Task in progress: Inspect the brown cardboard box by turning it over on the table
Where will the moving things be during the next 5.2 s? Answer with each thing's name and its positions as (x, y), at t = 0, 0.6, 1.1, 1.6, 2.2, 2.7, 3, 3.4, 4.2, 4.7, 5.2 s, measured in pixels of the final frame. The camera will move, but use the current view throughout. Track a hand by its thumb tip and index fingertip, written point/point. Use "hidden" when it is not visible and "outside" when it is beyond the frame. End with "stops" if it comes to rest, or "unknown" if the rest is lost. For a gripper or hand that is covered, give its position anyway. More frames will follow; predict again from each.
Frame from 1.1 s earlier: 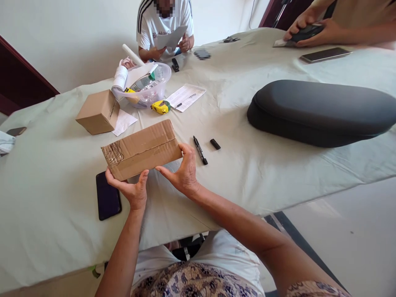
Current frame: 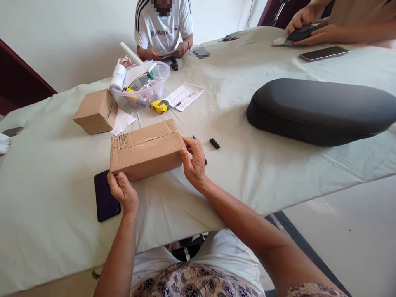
long brown cardboard box with scribbles: (147, 150) (144, 145) (142, 144) (141, 145) (141, 146) (145, 146) (151, 149) (151, 149) (148, 146) stops
left hand: (119, 173)/(121, 169) (138, 168)/(123, 163) (133, 168)/(119, 162) (135, 168)/(115, 162) (154, 168)/(111, 164) (144, 169)/(112, 162) (139, 168)/(118, 161) (146, 165)/(117, 161) (134, 168)/(119, 162) (134, 170)/(123, 163) (134, 175)/(132, 177)
right hand: (182, 148)/(177, 139) (172, 153)/(174, 148) (172, 154)/(173, 145) (173, 150)/(175, 141) (156, 167)/(177, 136) (161, 162)/(175, 136) (167, 155)/(176, 138) (164, 157)/(177, 139) (180, 143)/(179, 144) (179, 146)/(178, 146) (180, 153)/(177, 152)

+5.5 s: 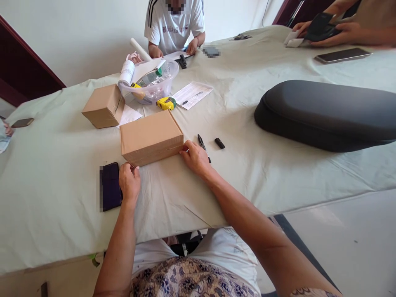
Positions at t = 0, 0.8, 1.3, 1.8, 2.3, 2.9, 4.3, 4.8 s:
long brown cardboard box with scribbles: (152, 139) (157, 146) (156, 145) (156, 146) (142, 141) (165, 129) (157, 133) (146, 134)
left hand: (136, 168)/(135, 170) (150, 167)/(130, 157) (151, 162)/(131, 159) (133, 167)/(125, 157) (121, 166)/(111, 165) (142, 165)/(138, 163) (146, 163)/(145, 158) (139, 162)/(141, 159)
right hand: (182, 152)/(182, 151) (171, 152)/(186, 140) (170, 154)/(183, 145) (192, 140)/(190, 135) (178, 144)/(179, 144) (202, 139)/(200, 128) (183, 147)/(177, 141) (178, 160)/(170, 145)

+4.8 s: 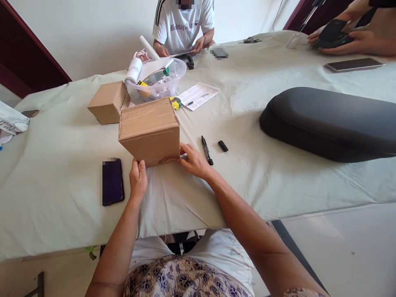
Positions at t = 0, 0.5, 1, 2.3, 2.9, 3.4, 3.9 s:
black marker pen: (207, 150) (207, 150) (207, 150) (207, 150) (206, 149) (199, 143) (187, 166)
left hand: (142, 160)/(143, 157) (142, 160)/(140, 156) (150, 161)/(136, 152) (160, 164)/(138, 152) stops
right hand: (181, 160)/(173, 144) (175, 156)/(175, 142) (171, 162)/(171, 145) (169, 154)/(174, 147) (198, 148)/(199, 144) (196, 143)/(193, 137) (177, 168)/(175, 166)

